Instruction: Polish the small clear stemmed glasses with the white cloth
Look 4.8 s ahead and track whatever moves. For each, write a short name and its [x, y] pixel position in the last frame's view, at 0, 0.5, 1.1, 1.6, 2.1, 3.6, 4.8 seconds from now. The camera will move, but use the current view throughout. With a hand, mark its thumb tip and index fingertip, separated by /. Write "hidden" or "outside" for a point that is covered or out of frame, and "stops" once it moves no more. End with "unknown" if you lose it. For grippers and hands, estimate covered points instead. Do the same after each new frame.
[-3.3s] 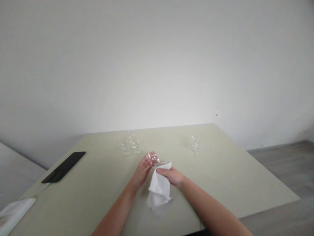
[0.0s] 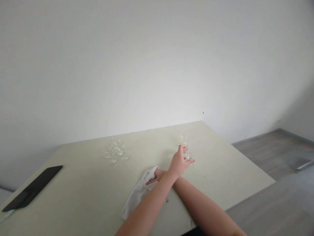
white cloth: hidden [140, 192] [153, 175] [155, 165] [160, 159] [154, 171] hidden
small clear stemmed glass: [121, 153] [121, 153] [121, 153] [121, 154] [132, 155] [148, 166] [152, 169]
left hand: [194, 162]/[188, 148] [194, 156]/[188, 145] [131, 156]/[121, 152] [129, 154]/[117, 155] [136, 156]/[135, 155] [147, 166]/[149, 163] [150, 165]/[151, 160]

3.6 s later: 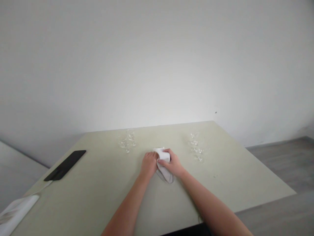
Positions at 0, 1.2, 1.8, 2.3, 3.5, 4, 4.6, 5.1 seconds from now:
white cloth: [164, 165] hidden [167, 167] [169, 167] [166, 161] [167, 166] [167, 171] [166, 172]
small clear stemmed glass: [159, 159] [162, 162] [162, 161] [163, 159] [160, 159] [162, 161] [164, 162] [163, 164]

